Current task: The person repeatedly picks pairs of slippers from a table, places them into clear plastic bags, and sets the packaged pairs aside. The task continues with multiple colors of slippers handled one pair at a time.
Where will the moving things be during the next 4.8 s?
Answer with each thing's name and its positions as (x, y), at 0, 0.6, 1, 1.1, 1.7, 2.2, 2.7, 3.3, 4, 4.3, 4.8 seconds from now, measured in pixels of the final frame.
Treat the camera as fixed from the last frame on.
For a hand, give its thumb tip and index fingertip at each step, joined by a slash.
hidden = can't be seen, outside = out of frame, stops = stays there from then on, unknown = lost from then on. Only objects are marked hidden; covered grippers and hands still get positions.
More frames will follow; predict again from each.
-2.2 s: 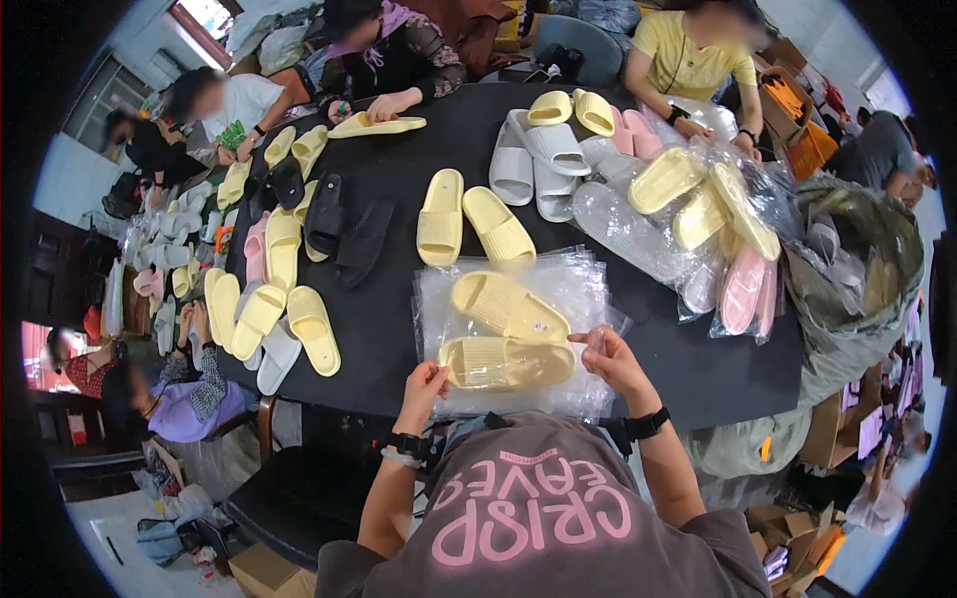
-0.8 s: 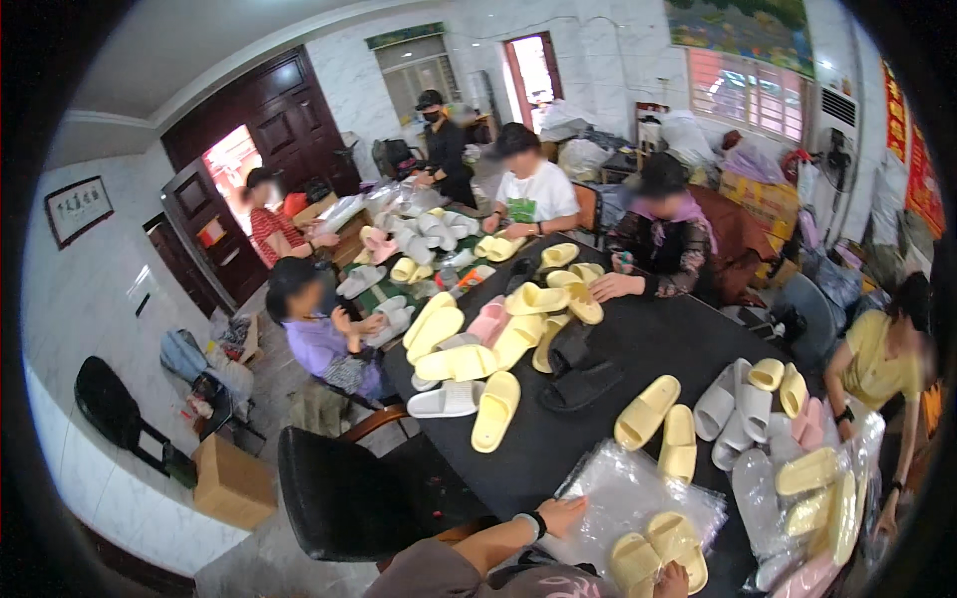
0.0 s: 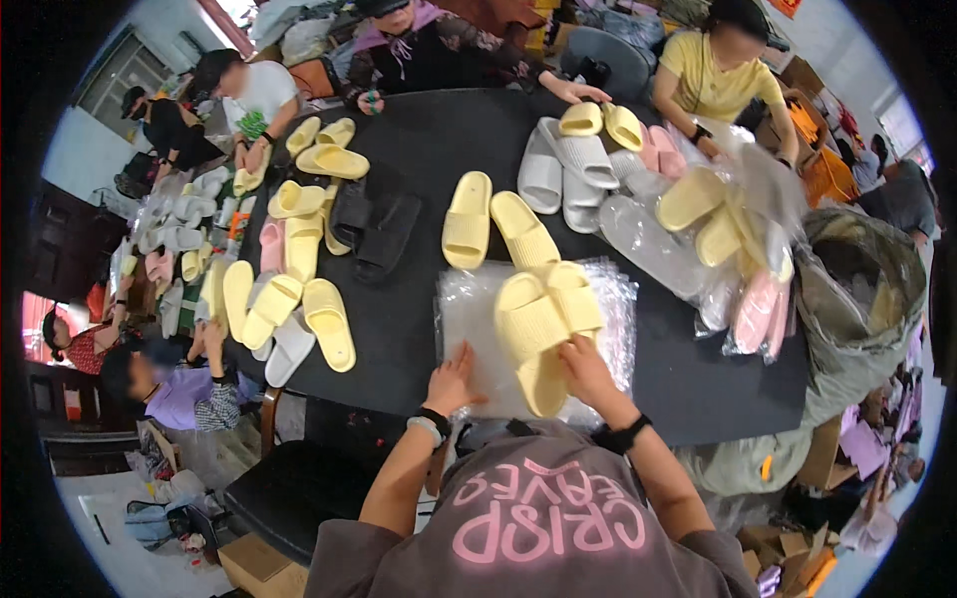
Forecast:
pair of yellow slippers: (547, 329) (548, 345) (545, 342) (546, 342) (376, 314) (273, 269) (256, 280) stops
left hand: (483, 401)/(466, 347) (494, 386)/(496, 355) (549, 367)/(549, 359) (554, 371)/(552, 366) (349, 299)/(340, 303) (247, 270)/(240, 265) (456, 347)/(438, 341) (466, 285)/(458, 281) (490, 416)/(489, 356) (491, 402)/(485, 351) (473, 239)/(473, 203)
right hand: (561, 364)/(560, 351) (603, 380)/(599, 373) (593, 400)/(595, 385) (593, 401)/(596, 385) (598, 401)/(599, 382) (596, 402)/(597, 382) (600, 368)/(629, 347) (586, 382)/(583, 334) (585, 422)/(577, 377) stops

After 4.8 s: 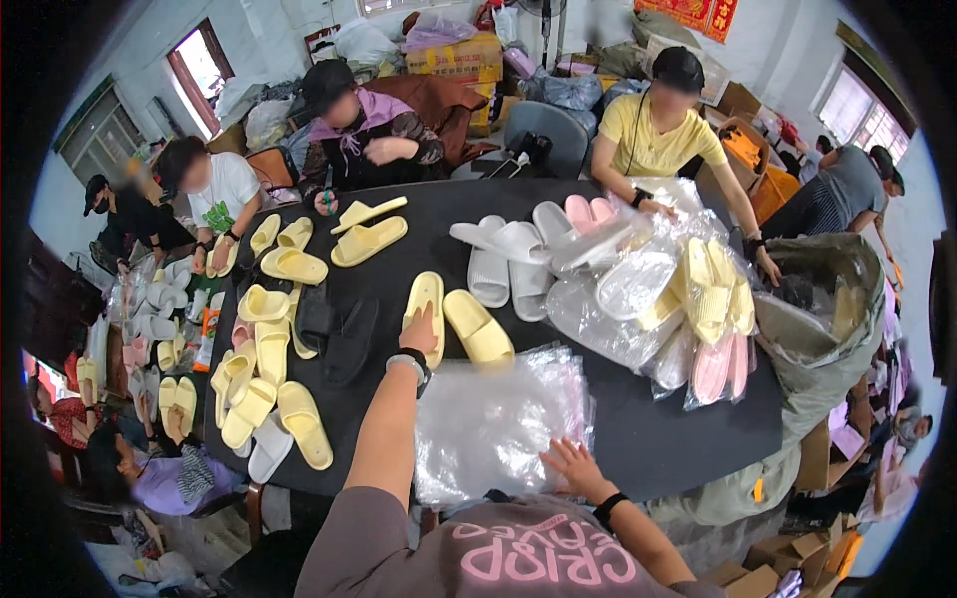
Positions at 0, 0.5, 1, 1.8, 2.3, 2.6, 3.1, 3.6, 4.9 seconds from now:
yellow slipper: (423, 315) (376, 246) (363, 263) stops
yellow slipper: (478, 329) (422, 295) (403, 272) stops
pair of grey slippers: (621, 271) (621, 271) (621, 271) (621, 271) (623, 264) (624, 318) (475, 417) (474, 405) (510, 438)
clear plastic bag: (621, 271) (621, 271) (621, 271) (621, 271) (623, 264) (617, 315) (463, 414) (463, 403) (505, 435)
left hand: (431, 338)/(428, 304) (377, 279)/(383, 259) (430, 377)/(416, 337) (471, 483)/(456, 443) (475, 484)/(466, 447) (480, 492)/(468, 451) (482, 495)/(463, 457) (480, 495)/(462, 457) (419, 462)/(410, 450)
right hand: (558, 492)/(542, 455) (557, 495)/(544, 458) (560, 467)/(562, 432) (660, 340)/(659, 314) (645, 302)/(639, 273) (660, 327)/(664, 289) (510, 371)/(502, 335) (529, 443)/(541, 446) (556, 449)/(543, 440)

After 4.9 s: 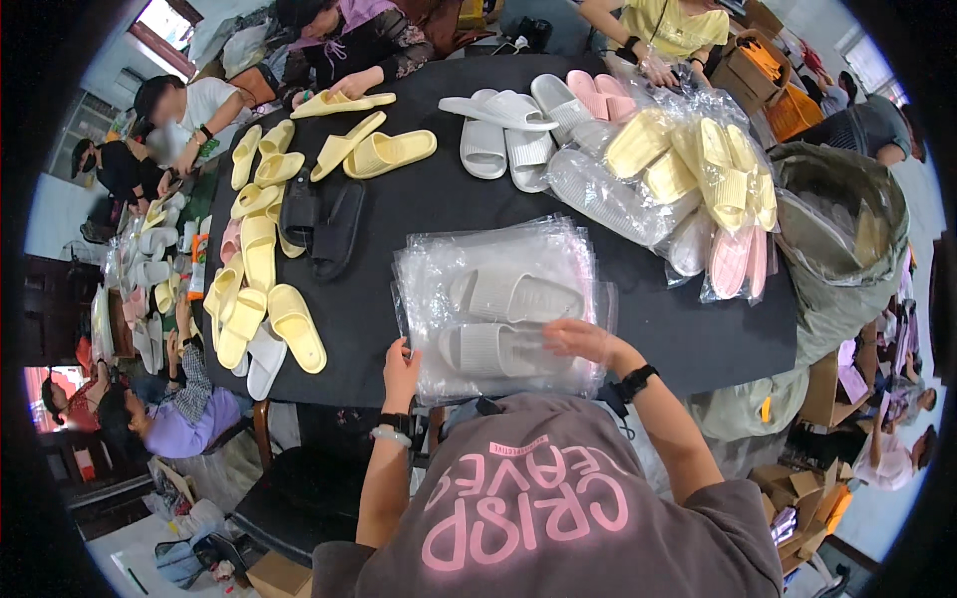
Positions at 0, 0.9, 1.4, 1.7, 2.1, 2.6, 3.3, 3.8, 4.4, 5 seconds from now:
pair of grey slippers: (511, 321) (511, 314) (510, 317) (551, 311) (657, 332) (482, 305) (509, 302) (506, 299) (342, 309) (281, 331)
left hand: (416, 353)/(407, 341) (428, 371)/(424, 373) (445, 378)/(439, 329) unknown
right hand: (562, 333)/(548, 323) (527, 339)/(512, 330) (524, 337)/(506, 326) (573, 331)/(555, 321) (676, 359)/(668, 344) (512, 329)/(489, 306) (570, 357)/(577, 322) (567, 363)/(571, 327) (569, 365)/(570, 328) (572, 357)/(573, 322)

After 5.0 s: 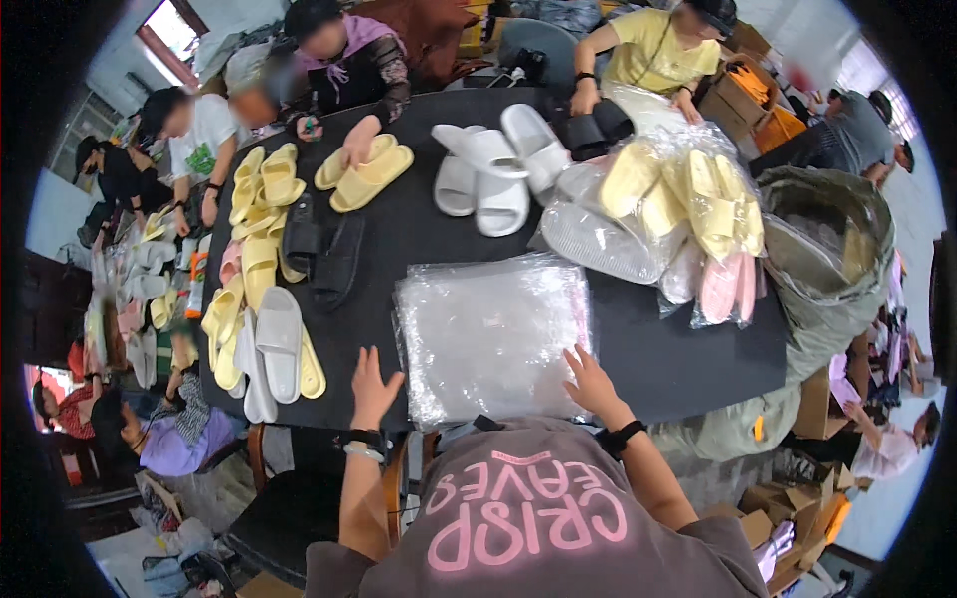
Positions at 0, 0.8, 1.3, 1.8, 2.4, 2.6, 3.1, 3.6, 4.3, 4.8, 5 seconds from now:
pair of grey slippers: (601, 239) (602, 252) (605, 200) (528, 308) (514, 354) (512, 353) (504, 350) (503, 352) (523, 352) (644, 350) (611, 309)
clear plastic bag: (601, 239) (602, 252) (605, 200) (528, 312) (511, 352) (512, 350) (509, 347) (507, 346) (500, 346) (497, 342) (494, 337)
left hand: (396, 375)/(369, 348) (464, 399)/(463, 366) (466, 398)/(468, 362) (479, 408)/(466, 365) (439, 380)/(444, 381) (448, 370)/(453, 373) (417, 363)/(415, 356) (441, 396)/(440, 367) (438, 399)/(431, 365) (449, 403)/(427, 368) (453, 399)/(430, 364)
right hand: (567, 384)/(568, 351) (624, 305)/(616, 295) (661, 245)/(644, 235) (641, 280)/(626, 261) (592, 349)/(613, 327) (596, 345)/(602, 339) (614, 331)/(611, 328) (567, 369)/(554, 356) (537, 374)/(532, 367) (661, 370)/(658, 354) (627, 354)/(626, 332)

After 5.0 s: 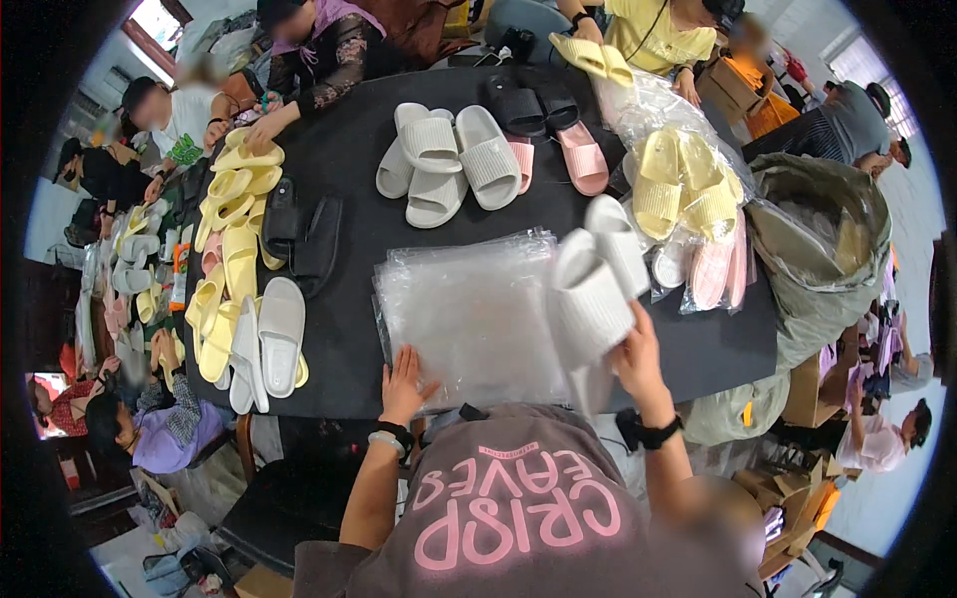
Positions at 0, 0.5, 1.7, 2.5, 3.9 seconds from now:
pair of grey slippers: (597, 293) (491, 310) (499, 317) (384, 203) (339, 187)
left hand: (436, 385)/(412, 350) (431, 382)/(412, 350) (512, 339)/(508, 332) (354, 177)/(356, 166) (453, 389)/(417, 344)
right hand: (613, 340)/(612, 317) (512, 349)/(506, 328) (557, 352)/(566, 329) (550, 353)/(561, 329) (546, 391)/(533, 351)

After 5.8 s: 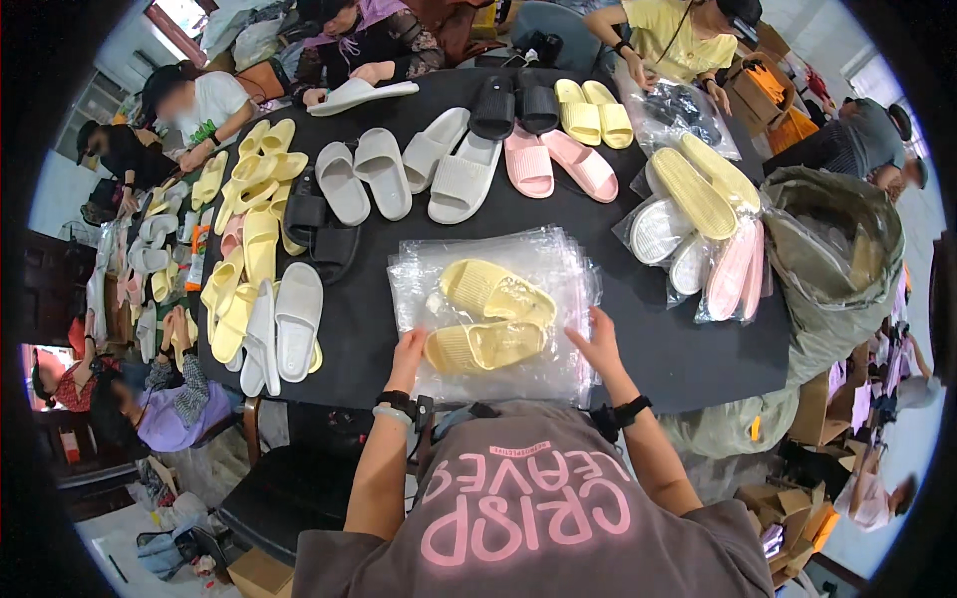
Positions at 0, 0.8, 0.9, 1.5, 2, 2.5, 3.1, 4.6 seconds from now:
pair of yellow slippers: (489, 317) (484, 324) (481, 324) (487, 331) (569, 336) (576, 290) (502, 316) (320, 284)
left hand: (421, 332)/(428, 332) (418, 347)/(414, 334) (425, 349)/(421, 335) (435, 351)/(429, 330) (445, 357)/(420, 333) (466, 384)/(440, 346) (443, 338)/(434, 305) (277, 270)/(271, 278)
right hand: (570, 328)/(582, 312) (550, 357)/(539, 342) (530, 359)/(517, 343) (485, 357)/(478, 346) (574, 360)/(572, 353) (584, 323)/(585, 310) (554, 383)/(548, 368) (554, 387)/(551, 367)

